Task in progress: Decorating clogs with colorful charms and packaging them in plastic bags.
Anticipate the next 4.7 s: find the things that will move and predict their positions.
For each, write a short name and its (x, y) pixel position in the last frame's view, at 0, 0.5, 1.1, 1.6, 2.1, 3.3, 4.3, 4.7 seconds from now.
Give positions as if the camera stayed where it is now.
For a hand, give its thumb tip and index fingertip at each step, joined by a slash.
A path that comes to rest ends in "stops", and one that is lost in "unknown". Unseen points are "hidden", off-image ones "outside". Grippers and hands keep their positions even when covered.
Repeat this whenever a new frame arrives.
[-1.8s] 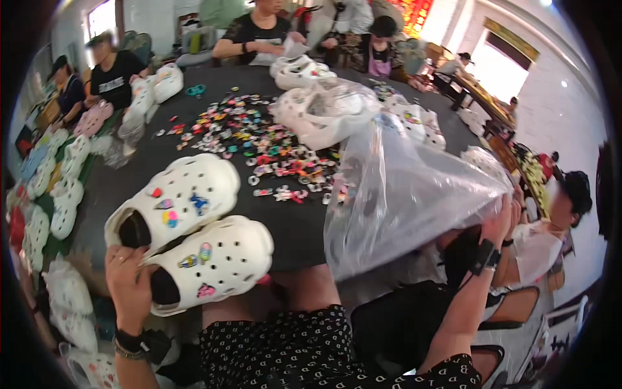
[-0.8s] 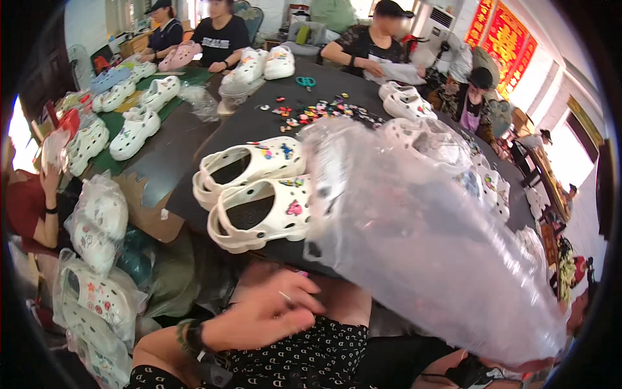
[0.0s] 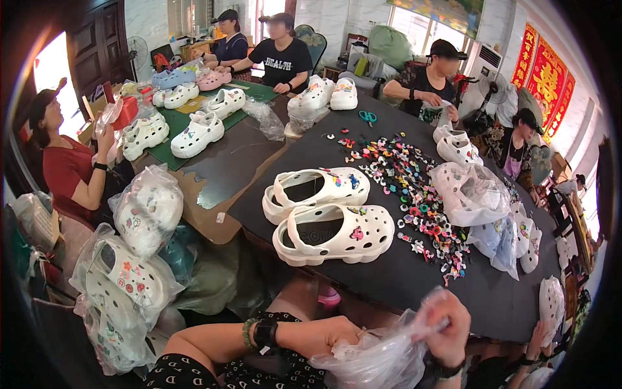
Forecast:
white clog with pill and blue charms: (319, 190) (319, 190) (319, 190) (319, 190) (319, 190) (326, 185) (330, 186) (344, 186)
clear plastic bag: (379, 355) (385, 302) (437, 283) (382, 291) (356, 278) (296, 183) (306, 181) (310, 180)
left hand: (346, 360)/(363, 346) (358, 320)/(371, 301) (345, 310)/(369, 308) (334, 216)/(338, 200) (357, 284)/(355, 253) (293, 175)/(309, 149) (317, 189)/(331, 164) (328, 182)/(324, 172)
right hand: (407, 333)/(426, 324) (414, 338)/(378, 290) (433, 304)/(428, 280) (388, 319)/(390, 277) (359, 302)/(367, 271) (406, 274)/(414, 262) stops

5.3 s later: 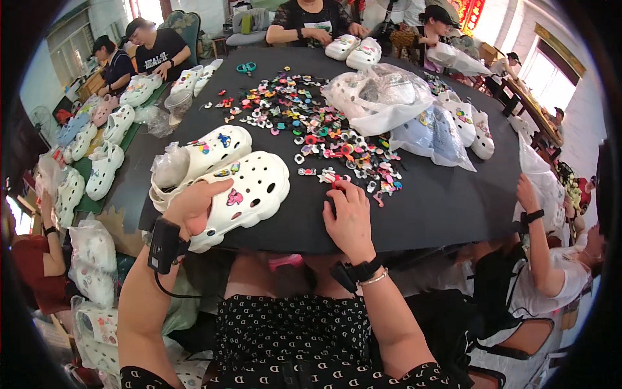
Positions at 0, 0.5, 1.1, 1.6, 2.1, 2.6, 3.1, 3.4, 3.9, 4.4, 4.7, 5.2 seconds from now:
white clog with pill and blue charms: (202, 158) (214, 206) (211, 210) (207, 196) (199, 191) stops
white clog with popsicle and pink charms: (231, 199) (235, 271) (238, 272) (252, 240) (246, 237) (244, 236) (244, 237) (248, 237) stops
small pink charm: hidden hidden hidden (368, 198) (373, 198) (218, 234) (213, 239) (216, 237) (212, 229) (214, 242) (216, 245) (218, 233)
left hand: (232, 181)/(241, 178) (233, 280)/(237, 260) (232, 273)/(239, 256) (258, 255)/(261, 234) (247, 230)/(258, 215) stops
right hand: (330, 206)/(333, 194) (336, 200)/(341, 185) (336, 179)/(339, 169) (383, 194)/(391, 182) (380, 189)/(385, 180) (294, 237)/(288, 228) (282, 249)/(269, 242) (282, 245)/(269, 230) (281, 243)/(268, 193) (276, 246)/(274, 192) (273, 251)/(278, 193) (279, 249)/(282, 188)

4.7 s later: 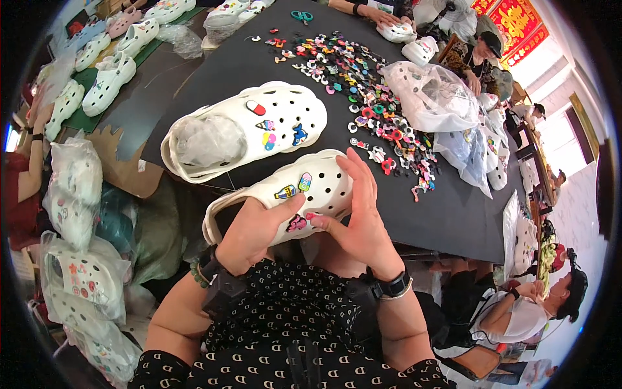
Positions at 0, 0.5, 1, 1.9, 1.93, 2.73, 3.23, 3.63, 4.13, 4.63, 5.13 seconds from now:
white clog with pill and blue charms: (244, 129) (244, 129) (244, 129) (244, 129) (244, 129) (244, 129) (247, 102) (249, 88) (249, 90) (253, 92) (246, 95)
white clog with popsicle and pink charms: (284, 199) (279, 198) (282, 197) (281, 194) (280, 194) (230, 167) (236, 164) (246, 146) (241, 155) stops
small pink charm: (312, 217) (305, 214) (311, 216) (307, 214) (305, 214) (249, 169) stops
left hand: (304, 195)/(303, 177) (301, 205)/(300, 183) (305, 200)/(301, 177) (301, 197)/(301, 176) (301, 197)/(301, 177) (232, 156)/(209, 141) (243, 93)/(223, 78) (242, 88)/(226, 69) (238, 98)/(226, 65) (241, 100)/(232, 68) (231, 114)/(236, 91)
right hand: (314, 220)/(342, 160) (315, 219)/(344, 155) (315, 220)/(339, 155) (314, 216)/(339, 154) (312, 217)/(339, 156) (268, 213)/(288, 155) (253, 209)/(265, 153) (279, 189)/(286, 141) (400, 178)/(410, 169) (402, 183)/(409, 174) (406, 180)/(410, 175)

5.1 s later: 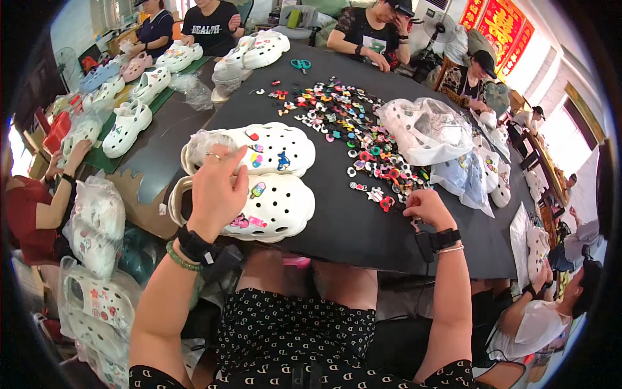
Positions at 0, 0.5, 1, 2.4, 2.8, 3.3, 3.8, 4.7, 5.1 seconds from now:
small orange-brown charm: hidden (419, 193) (394, 207) (277, 150) (279, 150) (279, 149) (277, 142) (280, 146) (276, 151)
left hand: (241, 168)/(244, 148) (239, 164)/(244, 146) (240, 164)/(244, 146) (247, 170)/(249, 151) (247, 171)/(250, 153) (250, 169)/(250, 151) (251, 162)/(240, 150) (250, 167)/(241, 163) (249, 171)/(242, 166)
right hand: (407, 214)/(410, 208) (417, 200)/(420, 192) (394, 215)/(398, 206) (280, 151)/(277, 146) (287, 148)/(275, 125) (281, 150)/(276, 121) (281, 141)/(280, 139) (282, 147)/(273, 112) (275, 155)/(276, 127)

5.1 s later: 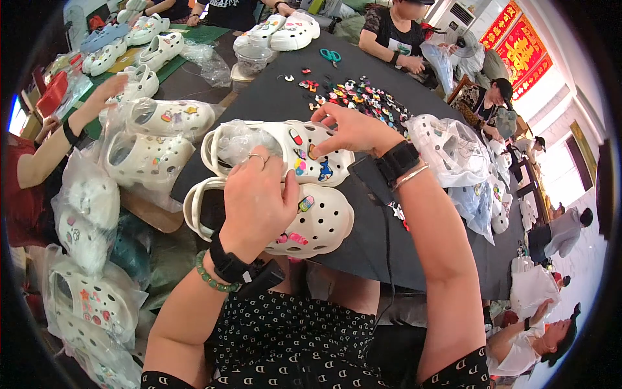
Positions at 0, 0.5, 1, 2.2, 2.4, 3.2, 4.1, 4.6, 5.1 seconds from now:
white clog with pill and blue charms: (280, 152) (287, 150) (288, 154) (288, 145) (293, 147) (292, 138) (121, 38) (106, 93) (106, 93)
white clog with popsicle and pink charms: (287, 220) (287, 220) (287, 220) (270, 206) (277, 203) (256, 189) (152, 47) (141, 79) (141, 79)
bagged pair of white clogs with yellow and purple charms: (155, 144) (155, 144) (155, 144) (155, 144) (155, 144) (155, 144) (155, 144) (146, 147) (187, 159)
bagged pair of white clogs with colorful charms: (87, 209) (87, 209) (87, 209) (87, 209) (87, 209) (87, 209) (87, 209) (63, 217) hidden
left hand: (289, 175)/(282, 168) (290, 174)/(284, 167) (286, 174)/(279, 168) (234, 176)/(235, 124) (242, 172)/(248, 117) (226, 168)/(215, 142) (121, 69)/(108, 70) (130, 121)/(124, 129) (140, 89)/(142, 74)
right hand: (316, 158)/(314, 124) (315, 154)/(314, 124) (344, 157)/(348, 153) (377, 230)/(385, 213) (379, 232)/(386, 215) (375, 230)/(381, 215) (385, 237)/(389, 220) (385, 233)/(388, 215) (375, 229)/(378, 216)

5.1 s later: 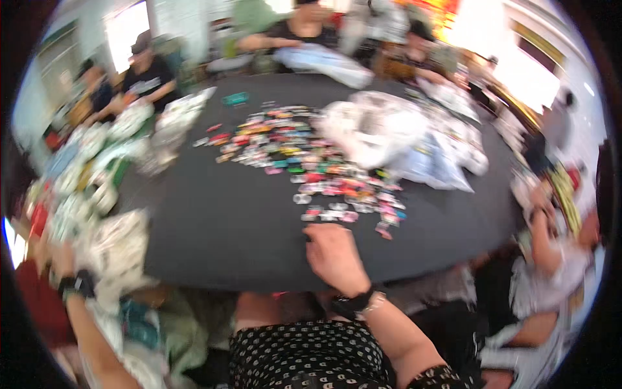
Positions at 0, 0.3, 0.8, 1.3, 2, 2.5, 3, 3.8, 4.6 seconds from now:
bagged pair of white clogs with yellow and purple charms: (112, 253) (301, 379) (108, 270) (160, 305) (346, 353) (393, 270) (432, 99) (447, 116) (447, 116)
bagged pair of white clogs with colorful charms: hidden hidden hidden hidden (322, 218) (355, 116) (500, 137) (504, 180) (524, 197)
pair of white clogs: hidden (551, 205) (551, 205) (551, 205) (551, 205) (551, 205) (551, 205) (551, 205) (510, 267)
left hand: (93, 205)/(90, 193) (154, 124)/(132, 111) (46, 258)/(54, 264) unknown
right hand: (317, 245)/(313, 231) (309, 249)/(308, 232) (313, 246)/(312, 234) (294, 279)/(302, 225) (329, 288)/(298, 270) (452, 120)/(443, 127) (482, 118)/(493, 119) (488, 134)/(491, 126) (492, 212)/(498, 199)

